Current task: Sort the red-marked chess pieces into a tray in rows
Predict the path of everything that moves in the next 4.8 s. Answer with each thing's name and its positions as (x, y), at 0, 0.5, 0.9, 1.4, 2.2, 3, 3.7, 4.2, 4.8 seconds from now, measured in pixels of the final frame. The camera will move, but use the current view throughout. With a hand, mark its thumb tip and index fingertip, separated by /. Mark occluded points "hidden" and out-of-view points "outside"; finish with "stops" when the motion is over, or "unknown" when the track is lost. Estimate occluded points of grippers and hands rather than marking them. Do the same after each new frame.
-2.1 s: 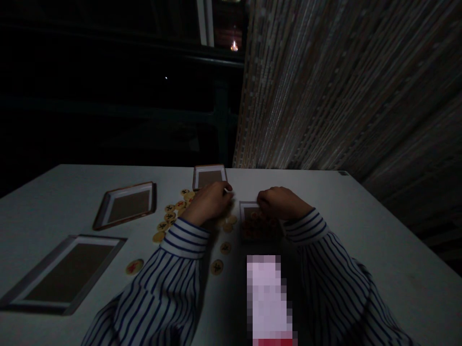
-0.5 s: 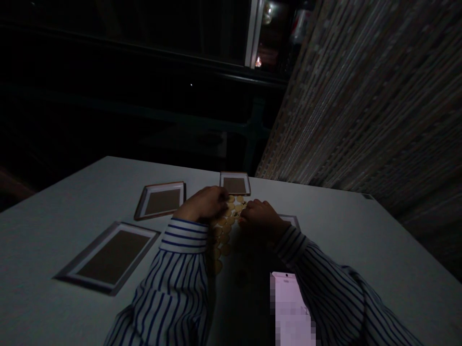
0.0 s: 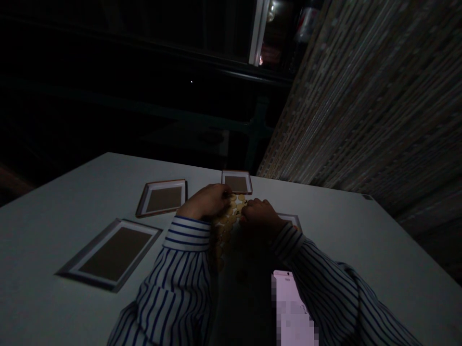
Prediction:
round wooden chess piece with red character: hidden (242, 216) (244, 214) (260, 204) (271, 205) (273, 202) stops
left hand: (230, 201)/(232, 195) (230, 200)/(232, 193) (230, 197)/(232, 190) (247, 190)/(248, 195) (270, 202)/(268, 206) (274, 203)/(272, 202) stops
right hand: (242, 219)/(245, 215) (242, 219)/(245, 216) (243, 218)/(246, 212) (259, 206)/(261, 202) (268, 208)/(270, 201) (272, 209)/(271, 201) (272, 209)/(269, 201) (273, 209)/(272, 200) (273, 209)/(273, 202)

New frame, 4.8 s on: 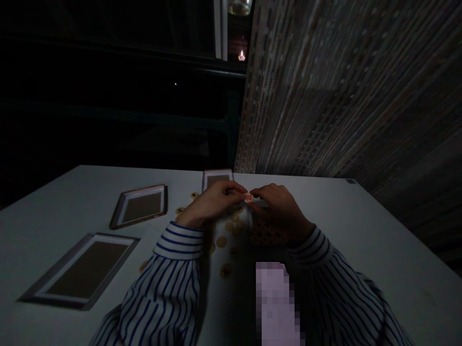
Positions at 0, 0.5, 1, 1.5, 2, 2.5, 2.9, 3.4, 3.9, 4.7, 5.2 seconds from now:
round wooden chess piece with red character: (248, 198) (250, 201) (251, 200) (252, 202) (257, 213) (254, 215) (253, 219) hidden hidden (255, 221) (255, 221)
left hand: (250, 197)/(249, 196) (252, 199)/(249, 199) (250, 199)/(250, 197) (247, 200)/(248, 198) (243, 206)/(242, 210) (242, 208)/(243, 209) (242, 207)/(243, 209) (242, 208)/(242, 206) (241, 207)/(241, 205) (225, 189)/(227, 189) (203, 186)/(204, 185)
right hand: (250, 204)/(251, 197) (249, 208)/(250, 198) (252, 206)/(250, 198) (253, 207)/(252, 199) (258, 214)/(258, 212) (255, 217)/(257, 216) (255, 217)/(258, 218) (254, 219)/(258, 221) (255, 221)/(258, 223) (267, 202)/(263, 202) (261, 205)/(257, 204)

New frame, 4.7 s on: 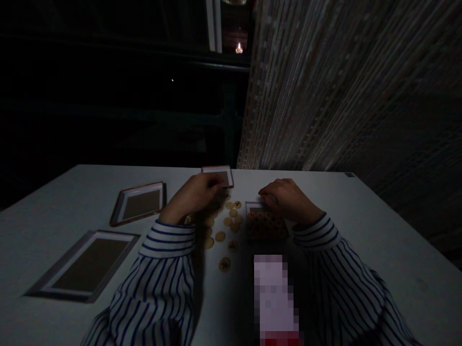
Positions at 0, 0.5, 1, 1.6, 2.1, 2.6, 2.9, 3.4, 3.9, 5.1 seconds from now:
left hand: (222, 185)/(225, 184) (199, 182)/(201, 181) (201, 206)/(204, 203) (210, 218)/(215, 214) (209, 216)/(214, 212) (210, 216)/(214, 213) (210, 216)/(214, 213) (215, 221)/(217, 207) (217, 219)/(218, 208) (220, 222)/(219, 217)
right hand: (264, 196)/(261, 197) (258, 200)/(254, 199) (246, 208)/(245, 207) (227, 223)/(231, 221) (229, 220)/(230, 218) (229, 222)/(232, 221) (227, 222)/(231, 220) (224, 215)/(223, 213) (218, 216)/(216, 213) (237, 207)/(239, 207)

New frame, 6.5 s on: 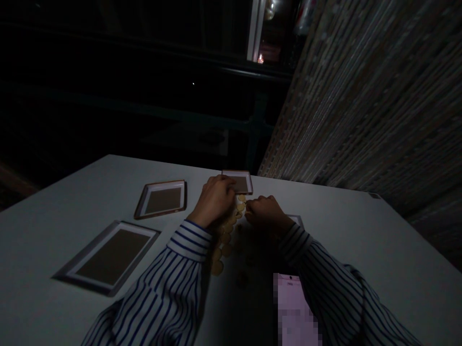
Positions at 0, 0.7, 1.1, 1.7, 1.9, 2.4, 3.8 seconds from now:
round wooden chess piece with black character: (248, 207) (253, 196) (252, 195) (253, 200) (256, 203) stops
left hand: (231, 189)/(235, 182) (254, 201)/(253, 190) (255, 201)/(254, 193) (247, 202)/(248, 194) (244, 207)/(246, 199) (244, 210)/(243, 203) (255, 220)/(252, 222)
right hand: (248, 213)/(250, 211) (256, 195)/(255, 196) (254, 193)/(254, 195) (257, 198)/(254, 196) (260, 200)/(254, 197) (259, 202)/(256, 202) (264, 197)/(262, 191)

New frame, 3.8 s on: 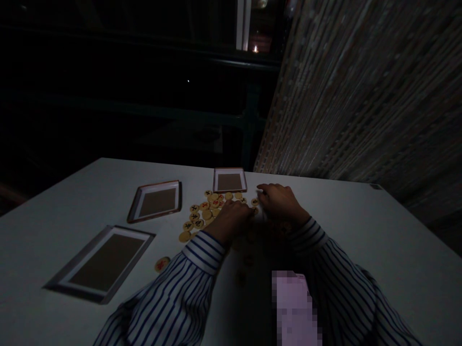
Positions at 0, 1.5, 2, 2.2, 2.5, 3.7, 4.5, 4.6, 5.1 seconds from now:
round wooden chess piece with black character: hidden (239, 197) (244, 201) (244, 203) (245, 208) (247, 216) stops
round wooden chess piece with red character: hidden hidden hidden hidden hidden hidden hidden (232, 212) (228, 196)
left hand: (252, 218)/(250, 220) (241, 194)/(243, 193) (244, 201)/(241, 190) (244, 201)/(242, 191) (231, 198)/(233, 196) (230, 217)/(228, 217) (234, 220)/(227, 221) (235, 216)/(228, 220) (228, 199)/(230, 200)
right hand: (260, 194)/(258, 188) (254, 192)/(251, 186) (242, 206)/(239, 195) (242, 208)/(240, 198) (245, 212)/(247, 207) (257, 200)/(257, 194) (255, 202)/(253, 196) (254, 201)/(253, 196) (242, 203)/(239, 193)

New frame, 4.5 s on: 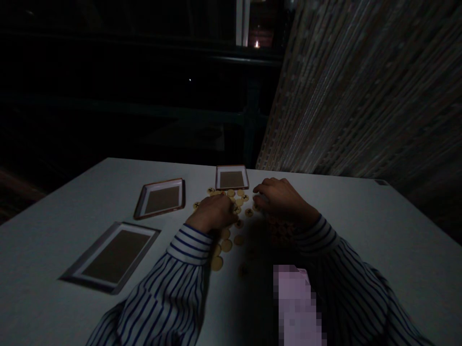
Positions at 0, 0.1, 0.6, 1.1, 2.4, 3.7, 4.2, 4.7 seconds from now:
round wooden chess piece with red character: hidden (234, 208) (229, 192) (232, 197) (239, 192) (259, 189) (270, 183) (274, 185)
left hand: (235, 216)/(229, 217) (237, 212)/(229, 216) (229, 195)/(231, 197) (233, 198)/(231, 209) (241, 193)/(241, 193) (264, 190)/(260, 183) (276, 184)/(269, 178) (277, 185)/(273, 181)
right hand: (256, 198)/(254, 193) (255, 198)/(254, 192) (243, 199)/(240, 190) (233, 203)/(231, 194) (241, 200)/(242, 186) (288, 189)/(281, 176) (284, 192)/(276, 179) (281, 193)/(273, 181)

